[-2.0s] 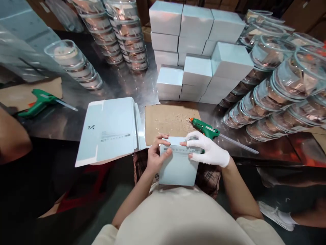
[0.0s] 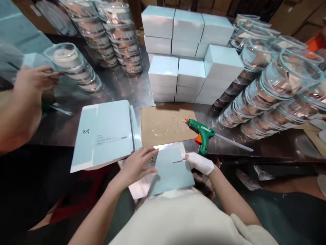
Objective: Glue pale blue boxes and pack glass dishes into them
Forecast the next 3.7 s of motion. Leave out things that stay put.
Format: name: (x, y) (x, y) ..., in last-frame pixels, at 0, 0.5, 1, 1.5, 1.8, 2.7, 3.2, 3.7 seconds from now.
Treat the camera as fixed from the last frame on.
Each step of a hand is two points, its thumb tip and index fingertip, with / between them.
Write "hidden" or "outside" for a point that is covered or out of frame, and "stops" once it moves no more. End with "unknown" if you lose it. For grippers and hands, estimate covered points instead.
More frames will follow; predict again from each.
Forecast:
green hot glue gun: (202, 131) (202, 131) (202, 131) (202, 132) (215, 123) (200, 142) (200, 132) (205, 144)
pale blue box: (164, 170) (172, 157) (181, 158) (170, 164) (172, 161) (174, 161) (174, 162) (175, 168)
left hand: (157, 169)/(160, 152) (164, 164)/(155, 149) (173, 171)/(167, 156) (161, 153)/(157, 148) (167, 148)/(162, 143) (169, 150)/(164, 145) (166, 153)/(161, 147) (162, 154)/(157, 148)

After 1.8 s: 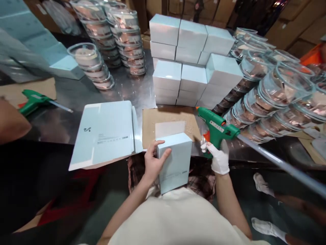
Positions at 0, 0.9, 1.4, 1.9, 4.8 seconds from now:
green hot glue gun: (216, 127) (201, 144) (201, 135) (205, 147) (205, 147)
pale blue box: (174, 162) (176, 162) (176, 163) (178, 169) (235, 122)
round glass dish set: (284, 86) (284, 86) (284, 86) (284, 86) outside
left hand: (169, 149)/(163, 144) (171, 151)/(165, 146) (168, 154)/(162, 148) (164, 155)/(158, 149) (223, 139)/(205, 113)
right hand: (205, 141)/(206, 141) (193, 153)/(197, 154) (203, 135)/(203, 140) (192, 165)/(182, 151) outside

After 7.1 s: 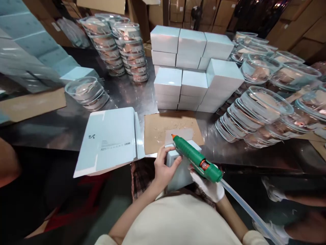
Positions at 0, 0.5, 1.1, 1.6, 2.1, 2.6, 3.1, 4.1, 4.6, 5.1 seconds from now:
green hot glue gun: (197, 159) (210, 151) (202, 139) stops
pale blue box: (181, 167) (180, 165) (183, 168) (179, 172) (174, 139) (197, 73) stops
pale blue box: (107, 141) (107, 141) (107, 141) (107, 141) (107, 141) (107, 141) (159, 148) (178, 159) (184, 166) (172, 168)
left hand: (179, 156)/(174, 151) (176, 157)/(171, 152) (176, 162)/(170, 156) (172, 157)/(169, 155) (137, 133)/(143, 128) (105, 128)/(90, 126) (151, 149)/(140, 133) (171, 174)/(162, 157) (175, 181)/(169, 167) (164, 160)/(162, 156)
right hand: (190, 171)/(191, 169) (201, 160)/(206, 165) (196, 143)/(196, 139) (191, 161)/(184, 156) (181, 164)/(182, 160) (197, 89)/(200, 71) (185, 144)/(185, 131) (190, 171)/(198, 147) (200, 158)/(205, 148) (203, 146)/(206, 150)

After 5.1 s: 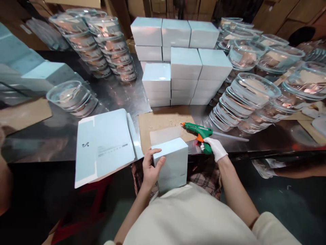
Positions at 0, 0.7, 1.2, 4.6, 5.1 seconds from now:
green hot glue gun: (199, 133) (186, 146) (205, 134) (200, 146) (200, 146)
pale blue box: (171, 163) (176, 167) (172, 163) (174, 137) (165, 143)
round glass dish set: (254, 92) (254, 92) (254, 92) (188, 113) hidden
left hand: (163, 157)/(160, 153) (173, 146)/(170, 143) (166, 150)/(163, 146) (171, 154)/(157, 130) (159, 162)/(156, 146)
right hand: (199, 138)/(203, 141) (181, 156)/(186, 156) (196, 141)/(199, 145) (199, 126)/(207, 96) (185, 146)/(178, 135)

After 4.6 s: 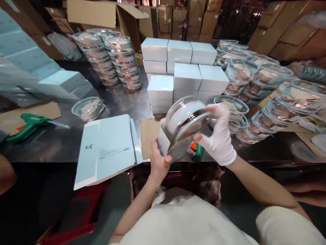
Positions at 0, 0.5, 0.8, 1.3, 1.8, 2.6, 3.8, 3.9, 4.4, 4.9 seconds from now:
green hot glue gun: (198, 151) (198, 151) (198, 151) (204, 139) (197, 157) (198, 137) (195, 136) stops
pale blue box: (174, 142) (166, 147) (167, 148) (167, 161) (177, 166) (175, 164) (166, 160) (168, 157) (156, 70) (159, 74)
pale blue box: (106, 150) (106, 150) (106, 150) (106, 150) (106, 150) (106, 150) (106, 150) (106, 150) (106, 150) (98, 146)
left hand: (171, 159)/(158, 135) (158, 166)/(157, 151) (161, 167)/(156, 156) (160, 161)/(154, 155) (177, 155)/(172, 151) (167, 158)/(162, 153) (153, 145)/(151, 146) (149, 140)/(149, 141) (144, 159)/(144, 151) (86, 146)/(67, 150)
right hand: (197, 132)/(204, 106) (184, 151)/(178, 140) (191, 137)/(190, 135) (202, 146)/(205, 149) (191, 166)/(194, 166) (198, 136)/(195, 146) (183, 176)/(191, 156) (182, 170)/(180, 171) (158, 83)/(162, 70) (179, 147)/(176, 140)

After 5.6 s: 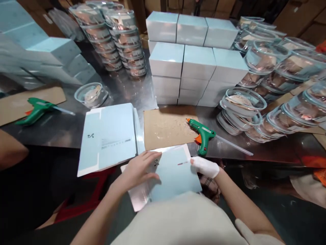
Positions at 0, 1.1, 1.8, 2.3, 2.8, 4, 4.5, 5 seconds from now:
green hot glue gun: (202, 133) (202, 133) (202, 133) (202, 133) (202, 133) (210, 156) (213, 150) (202, 133)
pale blue box: (168, 175) hidden (192, 165) (182, 159) (187, 163) (185, 166) (184, 162) (181, 164)
left hand: (162, 178)/(162, 154) (151, 174)/(150, 158) unknown

